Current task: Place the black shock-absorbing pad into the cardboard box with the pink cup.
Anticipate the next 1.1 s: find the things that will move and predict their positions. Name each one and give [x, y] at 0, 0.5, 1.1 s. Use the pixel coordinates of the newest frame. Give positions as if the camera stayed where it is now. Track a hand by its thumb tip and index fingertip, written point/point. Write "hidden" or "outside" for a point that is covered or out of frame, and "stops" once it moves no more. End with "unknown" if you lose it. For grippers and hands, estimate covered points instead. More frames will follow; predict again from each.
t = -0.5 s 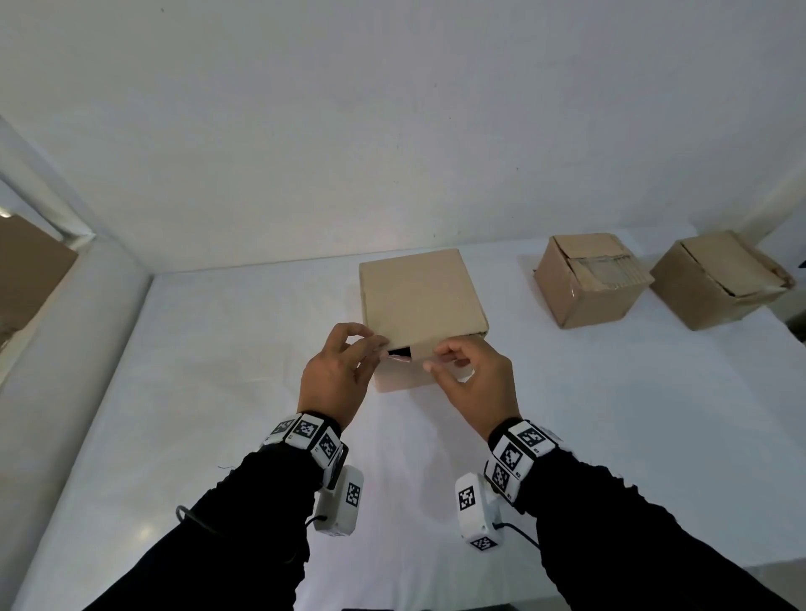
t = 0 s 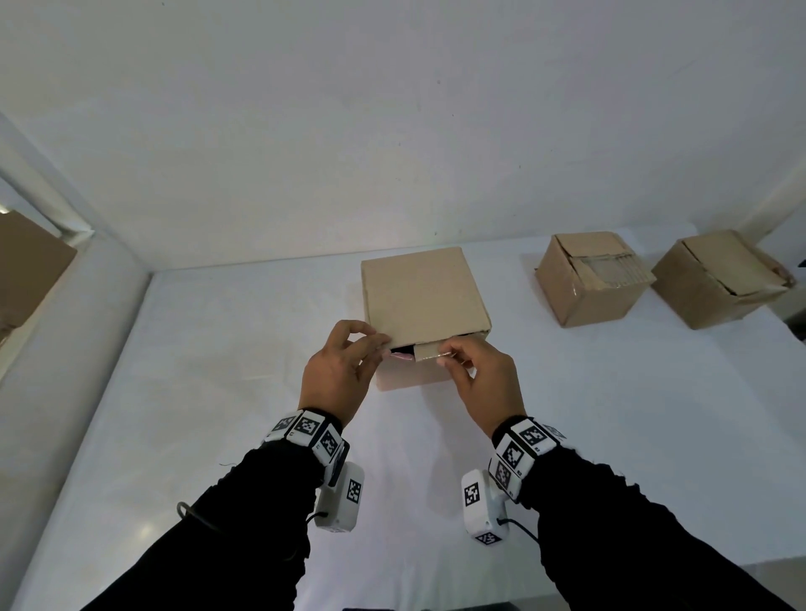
square cardboard box with flat lid: [424, 314] [422, 312] [434, 280]
left hand: [383, 349]/[387, 342] [384, 350]/[385, 339] [396, 305]/[396, 299]
right hand: [444, 358]/[443, 352] [438, 350]/[452, 329] [447, 306]/[463, 296]

